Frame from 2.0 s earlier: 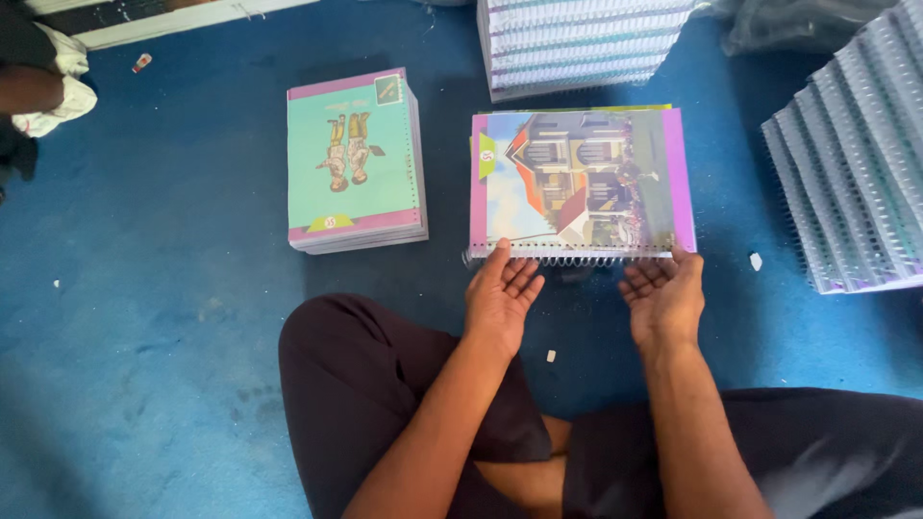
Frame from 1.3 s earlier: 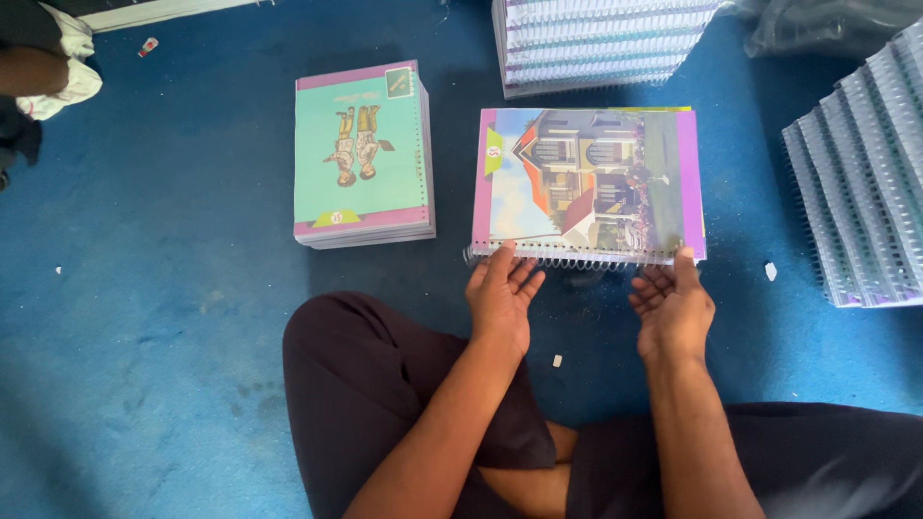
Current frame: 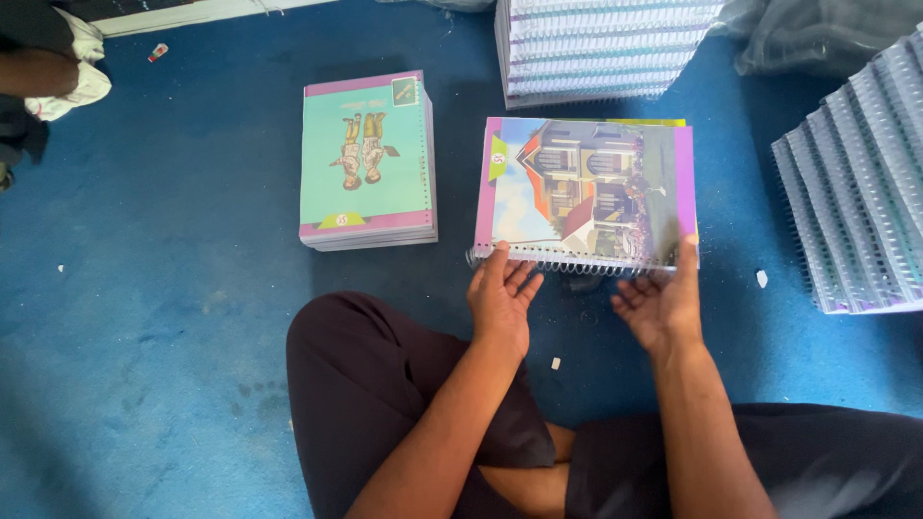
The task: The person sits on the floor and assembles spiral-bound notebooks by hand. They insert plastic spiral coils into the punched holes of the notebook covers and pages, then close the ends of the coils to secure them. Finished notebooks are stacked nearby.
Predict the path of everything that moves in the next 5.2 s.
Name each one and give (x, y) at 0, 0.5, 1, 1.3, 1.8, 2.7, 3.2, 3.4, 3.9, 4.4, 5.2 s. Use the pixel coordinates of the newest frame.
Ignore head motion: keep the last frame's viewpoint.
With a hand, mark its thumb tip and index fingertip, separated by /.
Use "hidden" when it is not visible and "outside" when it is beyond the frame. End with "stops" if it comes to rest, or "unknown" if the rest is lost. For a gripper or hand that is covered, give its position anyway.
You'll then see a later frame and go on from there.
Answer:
left hand: (501, 247)/(509, 251) (501, 236)/(514, 259) (510, 238)/(511, 265) (511, 242)/(511, 254) (515, 243)/(514, 260) (541, 257)/(536, 252) (539, 255)/(536, 251) (540, 255)/(538, 255) (504, 255)/(505, 250) (516, 247)/(506, 258) (490, 246)/(502, 263)
right hand: (692, 240)/(639, 266) (636, 269)/(633, 256) (627, 260)/(620, 257) (639, 254)/(620, 258) (642, 263)/(629, 255) (678, 274)/(669, 277) (690, 276)/(676, 276) (684, 267)/(676, 278) (692, 253)/(648, 276) (671, 270)/(660, 264) (671, 268)/(656, 263)

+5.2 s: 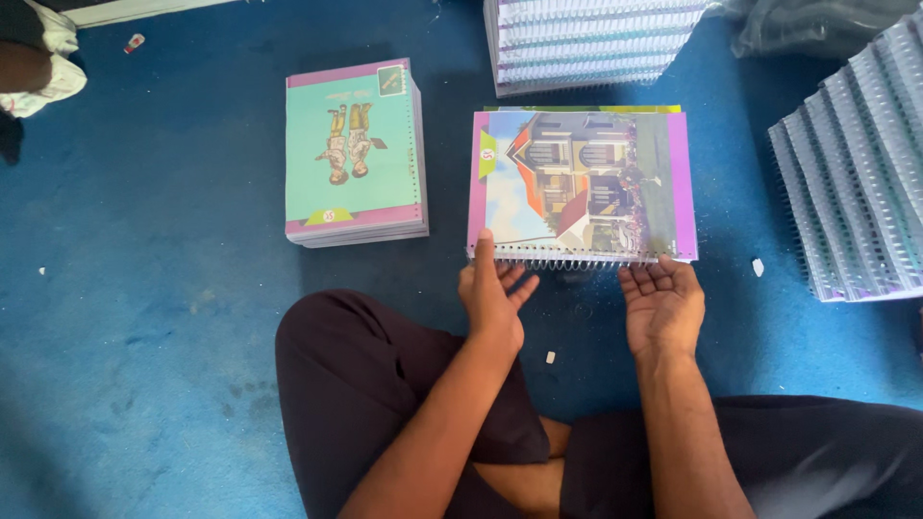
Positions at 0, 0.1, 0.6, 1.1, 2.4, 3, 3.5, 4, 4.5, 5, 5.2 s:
left hand: (487, 238)/(499, 254) (497, 244)/(497, 249) (488, 239)/(496, 244) (485, 243)/(491, 245) (519, 246)/(520, 246) (506, 249)/(513, 248) (514, 239)/(514, 257) (490, 250)/(495, 243) (479, 242)/(491, 244) (442, 248)/(494, 245) (465, 246)/(491, 245)
right hand: (669, 257)/(655, 252) (668, 258)/(654, 250) (668, 256)/(655, 250) (668, 257)/(654, 250) (654, 240)/(639, 265) (656, 244)/(642, 255) (698, 264)/(689, 263) (698, 242)/(667, 261) (685, 240)/(660, 258) (703, 251)/(661, 256) (691, 242)/(665, 237)

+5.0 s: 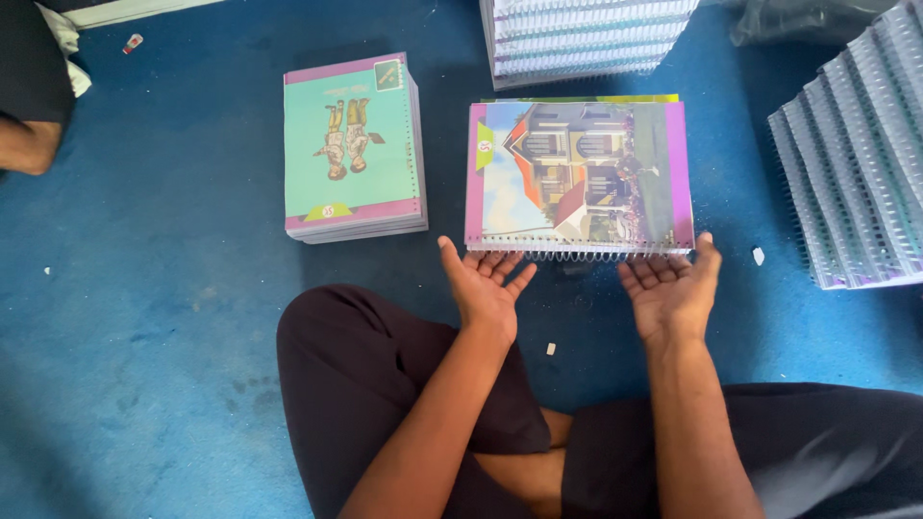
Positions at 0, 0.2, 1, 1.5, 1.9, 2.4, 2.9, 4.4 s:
purple spiral notebook with house cover: (578, 177) (578, 177) (578, 177) (582, 167) (585, 139) (609, 208) (561, 240) (531, 238)
left hand: (443, 242)/(495, 239) (466, 240)/(491, 239) (437, 239)/(479, 235) (471, 223)/(463, 178) (485, 177)/(465, 147) (490, 149)/(474, 125) (479, 228)/(459, 200) (628, 247)/(633, 221)
right hand: (704, 242)/(661, 247) (692, 233)/(666, 228) (735, 247)/(674, 243) (688, 248)/(707, 190) (694, 194)/(715, 166) (757, 189)/(776, 176) (636, 250)/(647, 214) (613, 257)/(609, 228)

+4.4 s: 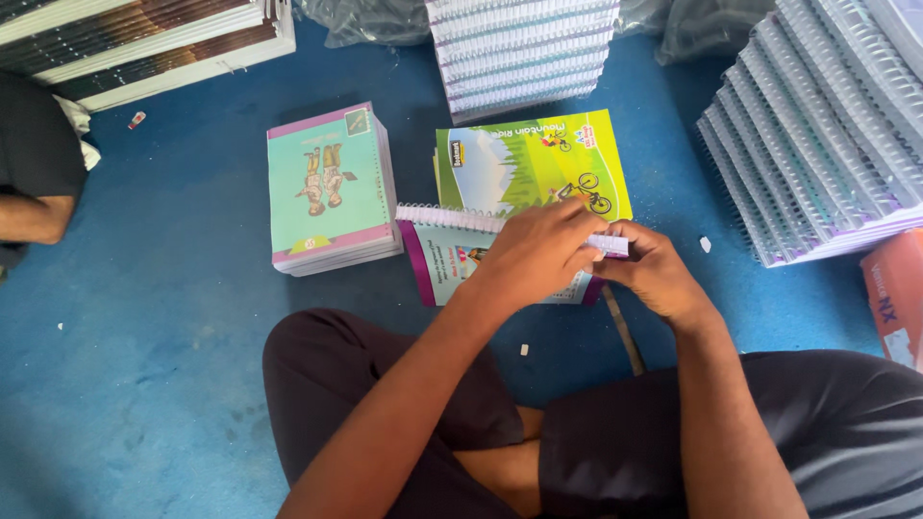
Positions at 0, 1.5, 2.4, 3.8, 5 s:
left hand: (600, 253)/(600, 229) (611, 236)/(618, 210) (607, 237)/(623, 221) (612, 248)/(628, 226) (606, 245)/(621, 200)
right hand: (591, 267)/(584, 240) (636, 240)/(619, 229) (636, 242)/(626, 236) (647, 229)/(641, 228) (605, 259)/(605, 220)

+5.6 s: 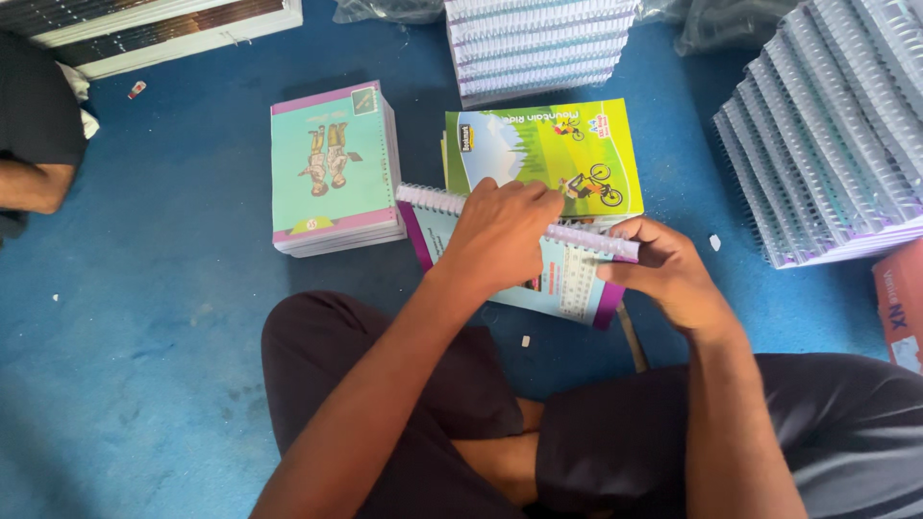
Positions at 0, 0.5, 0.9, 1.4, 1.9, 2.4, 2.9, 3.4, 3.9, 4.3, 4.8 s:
purple spiral notebook with house cover: (518, 258) (585, 267) (564, 211) (567, 224) (528, 239) (521, 244) (507, 250) (504, 247) (503, 244) (501, 242) (504, 237)
left hand: (531, 234)/(548, 217) (575, 210)/(638, 207) (558, 236)/(546, 230) (515, 198)/(513, 211) (472, 210)/(499, 218) (561, 236)/(560, 199) (605, 235)/(599, 204) (605, 225)/(595, 200) (617, 222)/(612, 201) (614, 226)/(605, 190) (623, 224)/(611, 202)
right hand: (603, 273)/(606, 244) (730, 224)/(641, 202) (601, 240)/(653, 153) (613, 234)/(623, 196) (584, 247)/(589, 211) (589, 243)/(595, 207) (614, 249)/(608, 198) (611, 233)/(613, 193) (607, 233)/(607, 197) (607, 233)/(610, 192) (651, 213)/(641, 207)

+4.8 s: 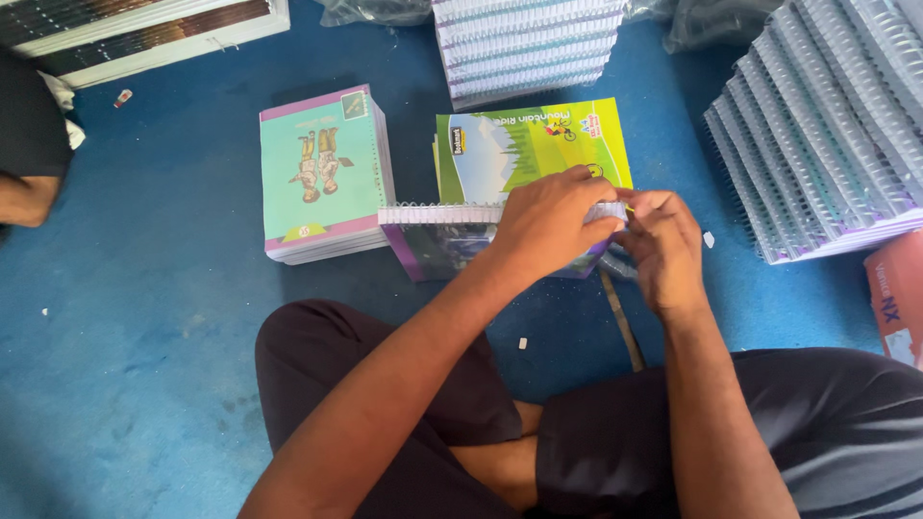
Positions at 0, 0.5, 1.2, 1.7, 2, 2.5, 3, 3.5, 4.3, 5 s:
left hand: (617, 223)/(605, 201) (617, 222)/(606, 202) (616, 218)/(613, 192) (615, 217)/(613, 194) (613, 218)/(611, 199) (614, 223)/(615, 195) (612, 213)/(616, 196) (610, 232)/(613, 221) (607, 223)/(614, 209) (614, 210)/(620, 182)
right hand: (644, 211)/(634, 205) (637, 213)/(620, 204) (632, 213)/(621, 211) (628, 215)/(617, 213) (624, 216)/(614, 212) (627, 216)/(617, 217) (622, 211)/(610, 214) (628, 207)/(615, 206) (633, 199)/(620, 197) (631, 202)/(620, 198)

